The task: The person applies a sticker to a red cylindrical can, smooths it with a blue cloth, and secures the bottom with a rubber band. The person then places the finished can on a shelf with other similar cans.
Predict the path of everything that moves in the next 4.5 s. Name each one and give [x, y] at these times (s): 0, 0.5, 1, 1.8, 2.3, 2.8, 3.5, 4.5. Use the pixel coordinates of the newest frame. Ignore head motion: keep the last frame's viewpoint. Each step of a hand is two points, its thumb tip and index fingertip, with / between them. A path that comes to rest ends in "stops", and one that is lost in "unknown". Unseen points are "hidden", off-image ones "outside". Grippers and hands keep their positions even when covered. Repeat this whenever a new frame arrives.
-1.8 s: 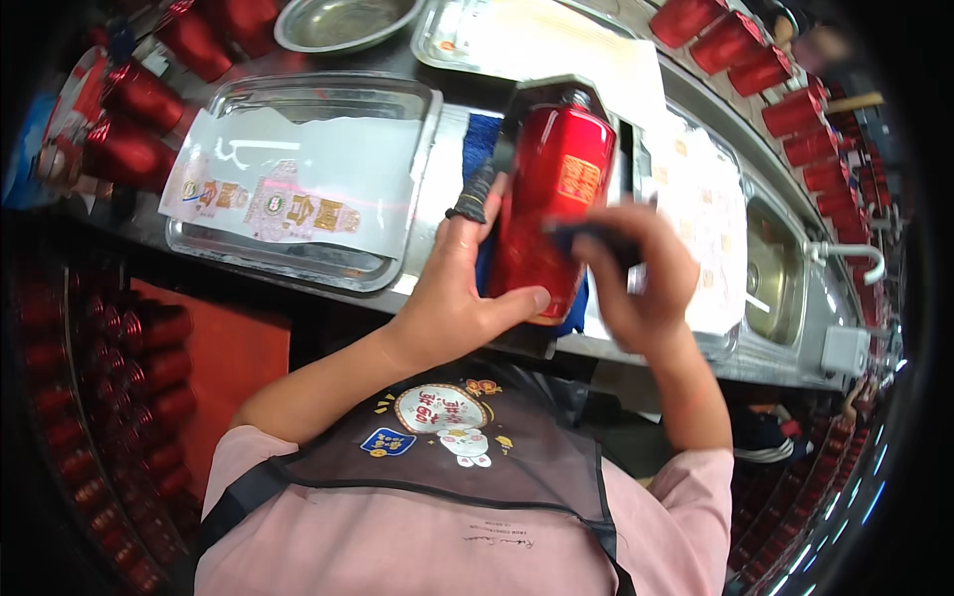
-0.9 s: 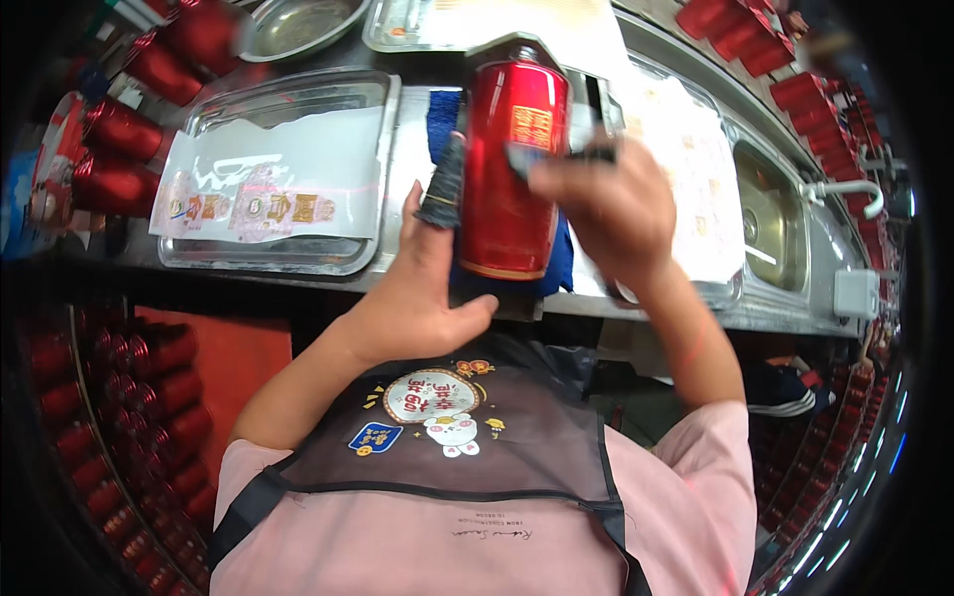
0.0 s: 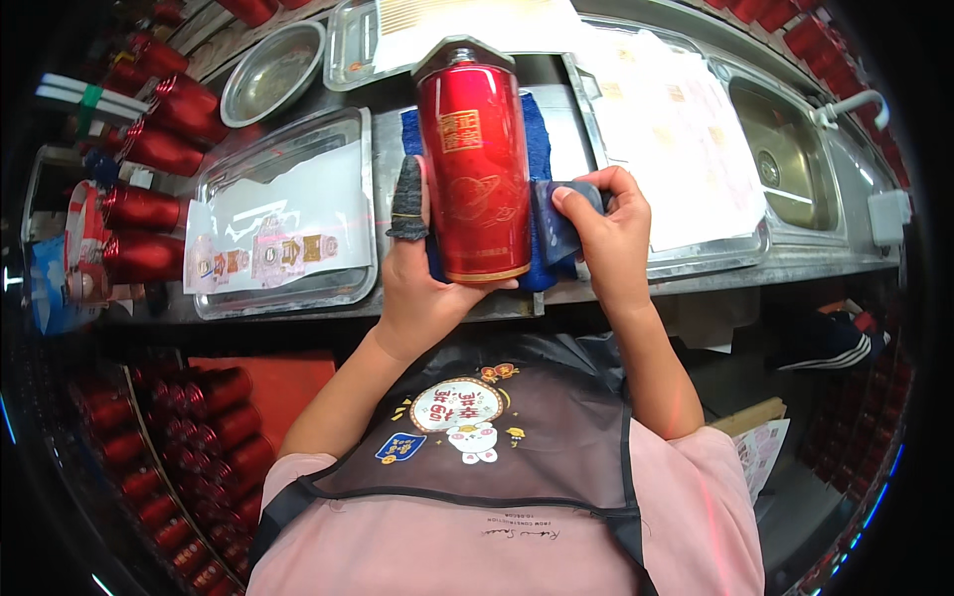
red bottle with square gold emblem: [475, 167] [476, 172] [473, 175] [475, 175] [486, 168] [481, 175] [508, 164] [270, 431]
dark blue squeegee: [563, 218] [565, 198] [564, 230] [544, 119] [512, 282] [559, 220] [634, 146] hidden
left hand: [513, 286]/[415, 164] [503, 268]/[435, 166] [520, 267]/[448, 161] [513, 274]/[436, 162] [499, 279]/[451, 183] [499, 295]/[486, 239] [482, 56]/[468, 73] [224, 423]/[223, 423]
right hand: [558, 188]/[573, 192] [564, 177]/[583, 171] [522, 223]/[531, 196] [530, 126]/[534, 106] [510, 287]/[501, 284] [551, 209]/[567, 202] [636, 133]/[636, 114] [405, 356]/[310, 329]

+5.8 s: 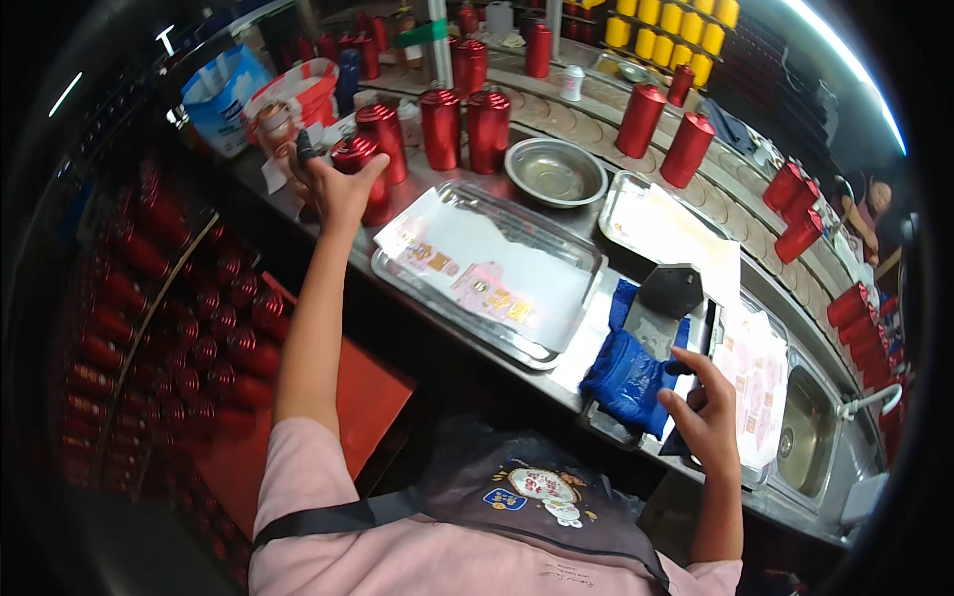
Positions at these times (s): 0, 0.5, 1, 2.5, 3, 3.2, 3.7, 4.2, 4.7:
red metallic bottle: [362, 179] [365, 173] [603, 313] [659, 346] [667, 350] stops
dark blue squeegee: [678, 438] [710, 469] hidden [698, 473] [716, 467] [719, 494] outside outside outside
left hand: [379, 157]/[301, 139] [373, 142]/[333, 133] [568, 196]/[627, 241] [663, 331]/[633, 302] [540, 311]/[539, 289] [553, 292]/[552, 283] [638, 250]/[644, 238] [671, 276]/[678, 261] [676, 284]/[683, 272]
right hand: [665, 401]/[677, 356] [719, 428]/[725, 402] [590, 419]/[655, 319] [707, 427]/[716, 400] [731, 425]/[723, 412] [744, 459]/[736, 446] outside outside outside

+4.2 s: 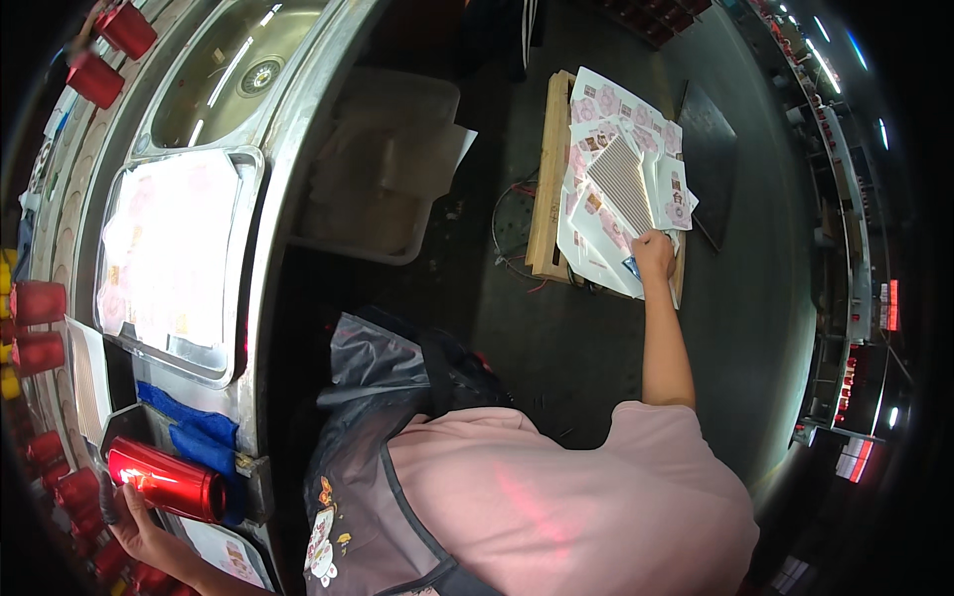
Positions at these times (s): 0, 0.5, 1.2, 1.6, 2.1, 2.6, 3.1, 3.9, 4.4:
dark blue squeegee: [632, 267] [626, 243] [601, 209] [610, 186] stops
gold-striped decal sheet: [620, 182] [621, 175] [619, 162] [626, 144] hidden hidden hidden hidden hidden
left hand: [121, 490]/[108, 477] [122, 485]/[110, 473] [127, 484]/[114, 471] [125, 488]/[116, 477] [130, 500]/[119, 490] [134, 501]/[125, 491] [134, 504]/[128, 496] [137, 511]/[130, 503] [140, 514]/[134, 506]
right hand: [637, 241]/[640, 240] [621, 221]/[635, 215] [599, 184]/[610, 175] [614, 156]/[620, 156] [617, 149]/[610, 148] [601, 166]/[611, 155] [602, 164]/[609, 156] stops

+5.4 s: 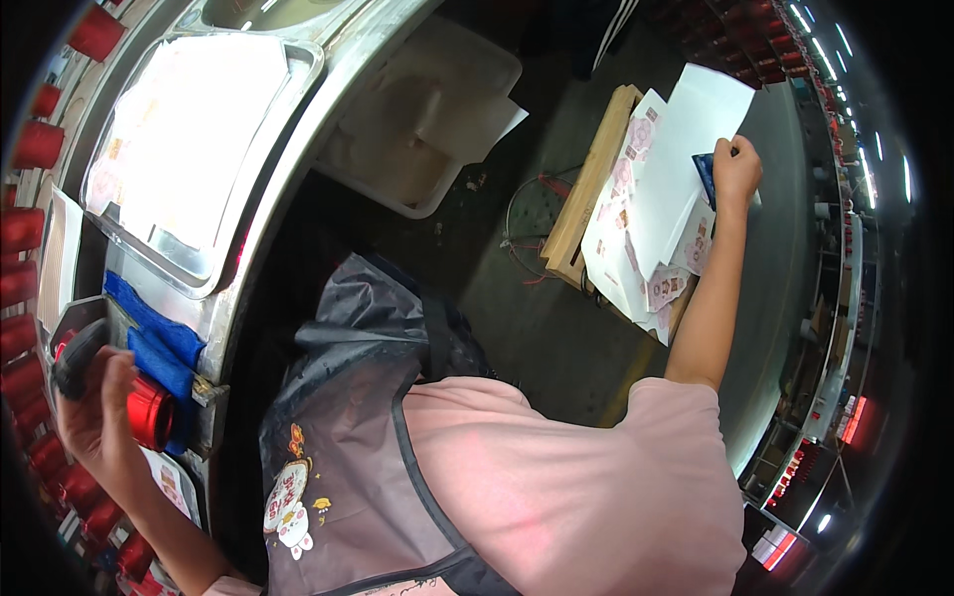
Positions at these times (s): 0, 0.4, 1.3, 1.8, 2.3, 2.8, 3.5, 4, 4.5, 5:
dark blue squeegee: [705, 176] [720, 161] [482, 96] [444, 154] [439, 282] [475, 107] outside outside [360, 1] [244, 148]
printed pink and gold decal sheets: [689, 156] [726, 9] [200, 288] [230, 415] [210, 382] [240, 79] [272, 10] outside [146, 64] [146, 64]
left hand: [112, 362]/[101, 338] [492, 322]/[428, 122] [204, 309]/[220, 212] [249, 324]/[266, 250] [200, 286]/[213, 256] [124, 306]/[148, 247] outside/[158, 578] [162, 577]/[161, 572] [177, 476]/[146, 465] [150, 444]/[135, 448]
right hand: [725, 139]/[729, 145] [761, 90]/[755, 79] outside [358, 37]/[337, 15] [352, 243]/[341, 202] [411, 42]/[396, 27] outside outside outside [173, 138]/[166, 120]

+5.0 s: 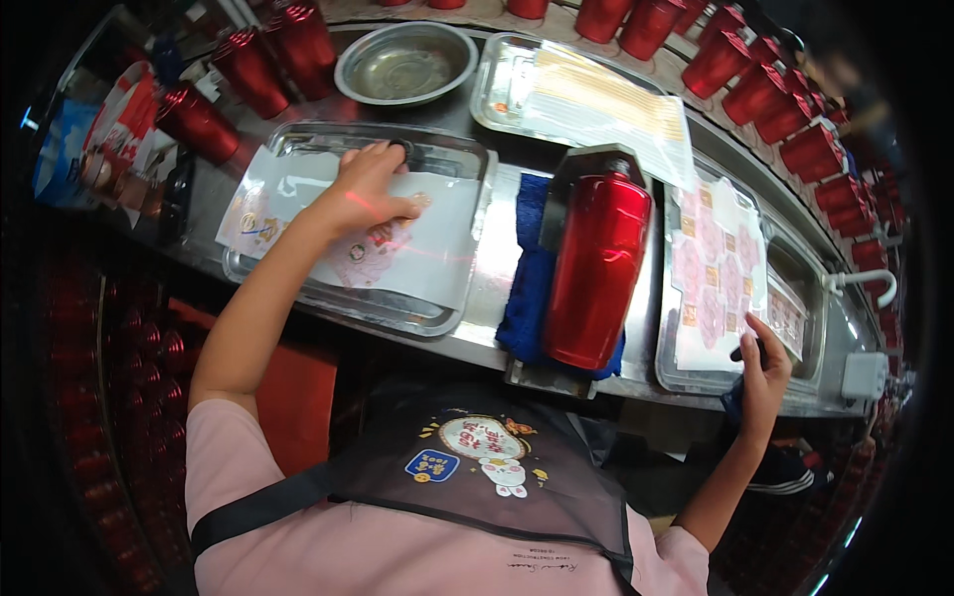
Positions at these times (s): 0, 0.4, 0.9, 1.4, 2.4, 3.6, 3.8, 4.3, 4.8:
dark blue squeegee: [735, 399] [630, 384] [621, 371] [595, 375] [630, 342] [639, 346] [634, 348] [636, 328] [638, 321]
gold-lettered decal with green seal: [373, 246] [386, 206] [601, 359] [605, 275] [603, 261] stops
left hand: [414, 208]/[396, 176] [398, 158]/[396, 153] [508, 302]/[540, 227] [624, 204]/[627, 182] [586, 309]/[558, 225] [583, 274]/[559, 224] [587, 273]/[563, 230] [590, 261]/[564, 233] [597, 244]/[566, 224]
right hand: [744, 338]/[748, 315] [605, 371]/[634, 297] [600, 358]/[613, 286] [586, 327]/[634, 264] [595, 319]/[625, 243] [630, 269]/[656, 204] [625, 270]/[652, 204] [635, 249]/[636, 212] [635, 236]/[636, 211]

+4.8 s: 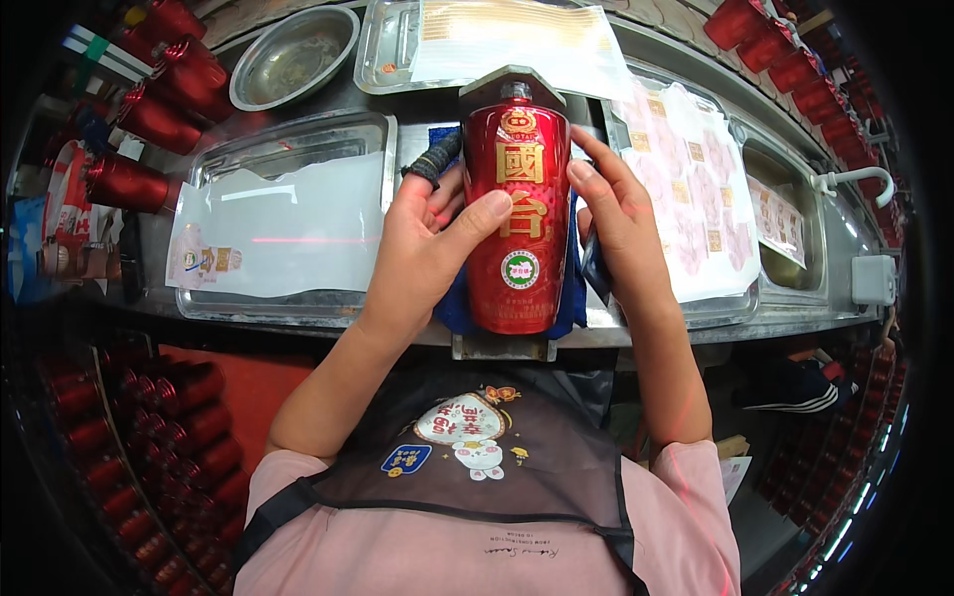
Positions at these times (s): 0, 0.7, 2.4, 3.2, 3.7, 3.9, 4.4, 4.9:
dark blue squeegee: [595, 265] [587, 259] [581, 238] [584, 253] [608, 279] [603, 291] [588, 318] [583, 303]
left hand: [505, 189]/[477, 174] [511, 165]/[486, 146] [510, 134]/[484, 130] [505, 153]/[471, 147] [548, 149]/[487, 131] [542, 154]/[484, 124] [545, 185]/[483, 144] [521, 208]/[460, 173]
right hand: [565, 168]/[571, 139] [548, 155]/[560, 121] [538, 136]/[539, 122] [542, 152]/[549, 126] [578, 185]/[568, 157] [571, 202]/[569, 160] [547, 246]/[564, 169] [545, 213]/[558, 165]

